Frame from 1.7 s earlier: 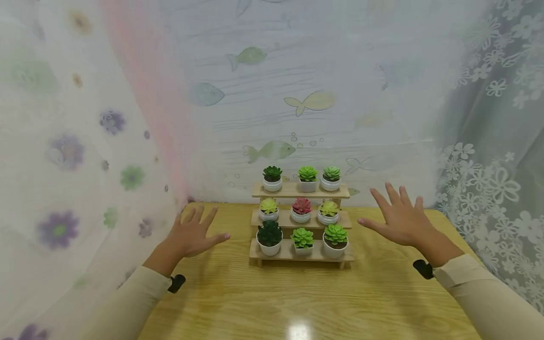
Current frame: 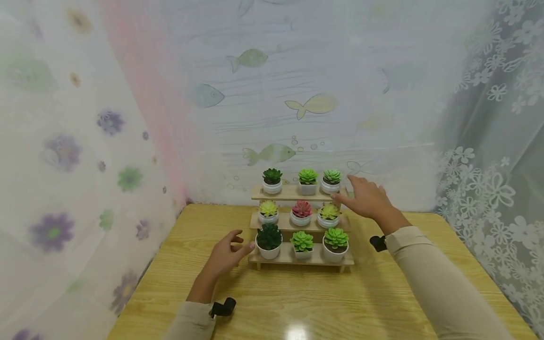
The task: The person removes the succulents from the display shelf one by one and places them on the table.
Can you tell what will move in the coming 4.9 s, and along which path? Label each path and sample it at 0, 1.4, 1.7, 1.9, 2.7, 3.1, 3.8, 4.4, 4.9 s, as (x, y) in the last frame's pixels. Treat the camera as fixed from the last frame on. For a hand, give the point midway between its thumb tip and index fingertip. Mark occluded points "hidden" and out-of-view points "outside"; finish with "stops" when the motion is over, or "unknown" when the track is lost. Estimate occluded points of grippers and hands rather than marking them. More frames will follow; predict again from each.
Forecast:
pale mint-green succulent in round white pot: (331, 181) (332, 180) (334, 180) (335, 183) (337, 204) (327, 223) (296, 254) (274, 274) (267, 277)
left hand: (247, 236) (249, 246) stops
right hand: (337, 184) (328, 189) (330, 187) (331, 190) (331, 210) (321, 228) (294, 257) (270, 281) (263, 283)

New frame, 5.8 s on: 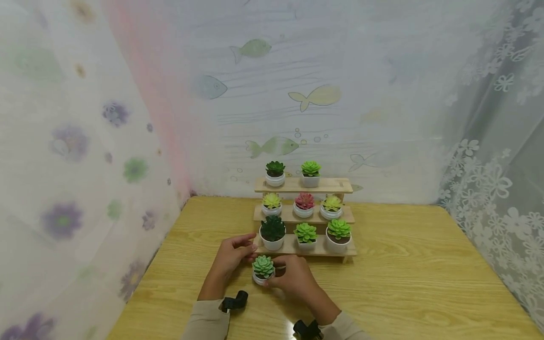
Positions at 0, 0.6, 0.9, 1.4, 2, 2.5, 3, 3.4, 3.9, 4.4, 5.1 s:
right hand: (261, 275) (261, 273) (261, 272) (263, 270) (268, 261) (275, 243) (282, 228) (288, 218) (298, 197) (307, 182) (311, 171)

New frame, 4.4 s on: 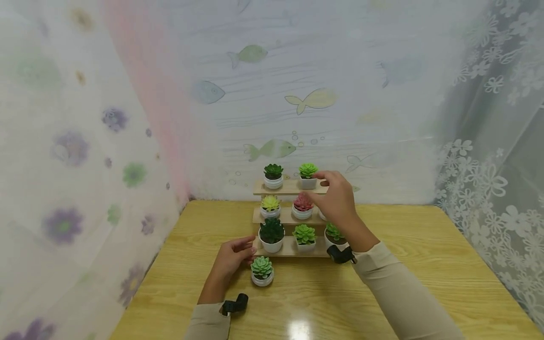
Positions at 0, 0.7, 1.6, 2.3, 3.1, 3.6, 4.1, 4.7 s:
right hand: (305, 183) (309, 172) (308, 177) (307, 177) (306, 183) (307, 183) (306, 183) (307, 188)

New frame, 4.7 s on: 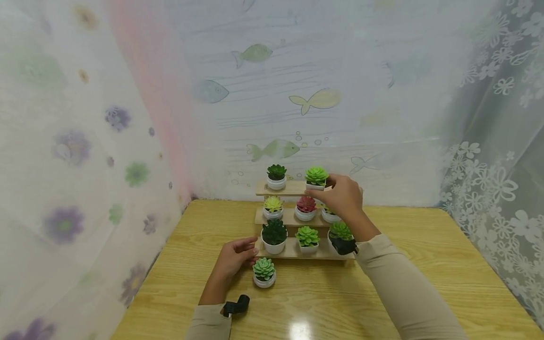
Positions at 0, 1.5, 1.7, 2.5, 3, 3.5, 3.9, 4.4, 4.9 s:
bright green succulent in square white pot: (316, 178) (310, 207) (310, 212) (304, 236) (295, 256) (292, 266) (292, 270) (291, 273) (288, 273)
right hand: (310, 189) (308, 221) (307, 224) (302, 241) (295, 262) (293, 272) (292, 274) stops

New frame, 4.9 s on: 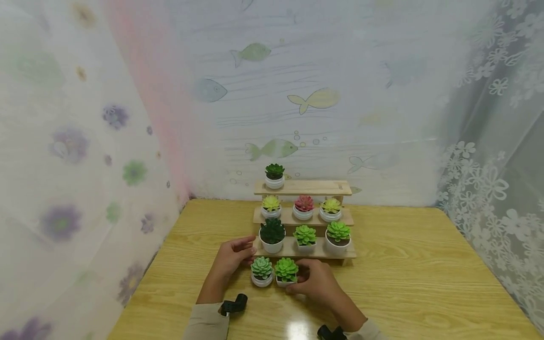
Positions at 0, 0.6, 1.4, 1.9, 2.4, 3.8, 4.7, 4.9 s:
right hand: (287, 276) (285, 277) (286, 277) (287, 275) (290, 266) (279, 210) (279, 187) (278, 185)

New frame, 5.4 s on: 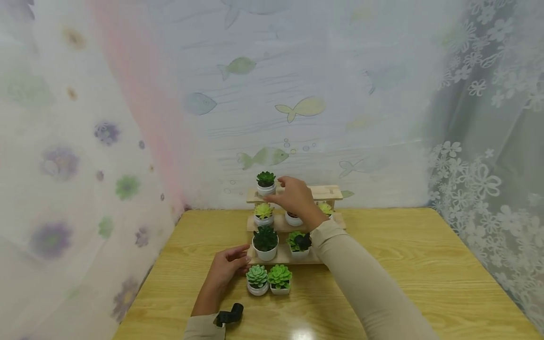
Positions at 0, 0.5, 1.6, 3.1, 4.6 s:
small dark green succulent in round white pot: (266, 183) (266, 183) (268, 182) (276, 208) (295, 248)
right hand: (268, 189) (265, 188) (267, 193) (277, 211) (297, 251)

